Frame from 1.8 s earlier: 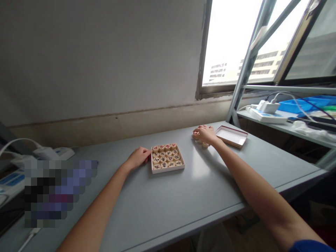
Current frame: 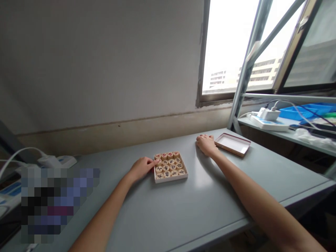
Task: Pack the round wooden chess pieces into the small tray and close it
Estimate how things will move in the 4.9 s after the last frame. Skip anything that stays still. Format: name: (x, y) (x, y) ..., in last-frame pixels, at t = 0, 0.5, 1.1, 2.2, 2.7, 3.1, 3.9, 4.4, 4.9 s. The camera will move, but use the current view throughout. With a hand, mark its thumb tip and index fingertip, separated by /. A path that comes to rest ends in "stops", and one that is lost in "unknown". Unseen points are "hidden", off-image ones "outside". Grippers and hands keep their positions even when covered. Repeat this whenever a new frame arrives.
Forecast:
round wooden chess piece: hidden (197, 139) (164, 159) stops
round wooden chess piece: hidden hidden hidden (201, 144) (185, 148) (171, 157) stops
round wooden chess piece: hidden hidden hidden hidden hidden (195, 144) (191, 148) (188, 150) (177, 156)
right hand: (199, 142)/(197, 142) (196, 140)/(195, 141) (165, 163)/(163, 157) (201, 145)/(202, 143) (186, 149)/(185, 149) (172, 161)/(171, 158) (191, 144)/(191, 141) (186, 149)/(189, 148) (178, 160)/(177, 156)

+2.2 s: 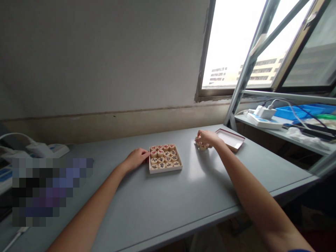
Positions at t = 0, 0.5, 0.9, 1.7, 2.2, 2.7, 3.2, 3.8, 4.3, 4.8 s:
round wooden chess piece: (197, 139) (181, 142) (166, 150) stops
round wooden chess piece: hidden hidden (191, 138) (187, 142) (184, 144) (173, 149) stops
round wooden chess piece: hidden hidden hidden hidden hidden hidden (197, 146) (153, 155) stops
right hand: (197, 140)/(198, 138) (181, 143)/(181, 142) (168, 154)/(166, 151) (187, 138)/(187, 135) (182, 143)/(185, 142) (173, 153)/(173, 149) (198, 147)/(196, 145) (158, 157)/(154, 151) (161, 157)/(160, 151) (156, 159)/(155, 153)

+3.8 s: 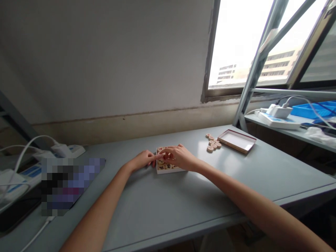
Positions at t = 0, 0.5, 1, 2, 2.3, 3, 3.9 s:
round wooden chess piece: hidden hidden (211, 149) (209, 151) (208, 151) (171, 153) (171, 157)
right hand: (165, 157)/(161, 152) (168, 158)/(167, 152) (164, 160)/(162, 154) (192, 145)/(193, 142) (208, 154)/(202, 147) (175, 157)/(170, 152) (172, 158)/(174, 157)

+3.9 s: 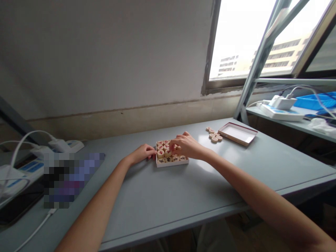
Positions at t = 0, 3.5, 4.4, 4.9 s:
round wooden chess piece: hidden hidden (211, 138) (179, 140)
right hand: (171, 151)/(173, 150) (213, 173)/(218, 166) (210, 137)/(211, 136) (181, 142)/(179, 139)

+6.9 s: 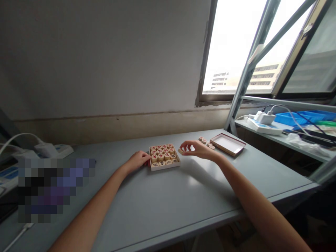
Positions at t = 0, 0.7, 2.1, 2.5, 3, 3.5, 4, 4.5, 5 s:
round wooden chess piece: (181, 150) (174, 155) stops
round wooden chess piece: (212, 147) (212, 147) (212, 147) (212, 147) (212, 147) (211, 148) (185, 157) (158, 159) (157, 161)
left hand: (151, 157)/(147, 165) (150, 158)/(147, 165) (150, 157)/(147, 164) (151, 157)/(147, 164) (151, 156)/(148, 164) (151, 157)/(147, 164) (151, 156)/(149, 165) (152, 157)/(150, 168) (160, 159)/(146, 173)
right hand: (184, 152)/(183, 149) (176, 155)/(180, 155) unknown

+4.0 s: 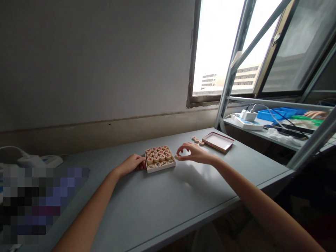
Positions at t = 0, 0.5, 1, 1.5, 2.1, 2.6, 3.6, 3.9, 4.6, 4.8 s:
round wooden chess piece: (178, 157) (152, 161) (151, 164) stops
round wooden chess piece: (196, 141) (196, 141) (195, 142) (194, 143) (177, 145) (156, 162) stops
round wooden chess piece: (202, 143) (202, 143) (202, 143) (202, 143) (202, 143) (202, 143) (202, 143) (192, 148) (164, 161) (164, 161)
left hand: (146, 159)/(144, 168) (147, 160)/(146, 171) (155, 162)/(142, 176) (155, 159)/(142, 177) (155, 164)/(141, 177) (154, 163)/(141, 177) (147, 166)/(145, 174) stops
right hand: (177, 158)/(177, 155) (154, 163)/(153, 159) (196, 142)/(193, 140) (195, 142)/(197, 144) (176, 146)/(177, 145) (158, 163)/(157, 161) (160, 162)/(158, 160) (190, 141)/(188, 140) (165, 164)/(161, 158) (166, 162)/(162, 158)

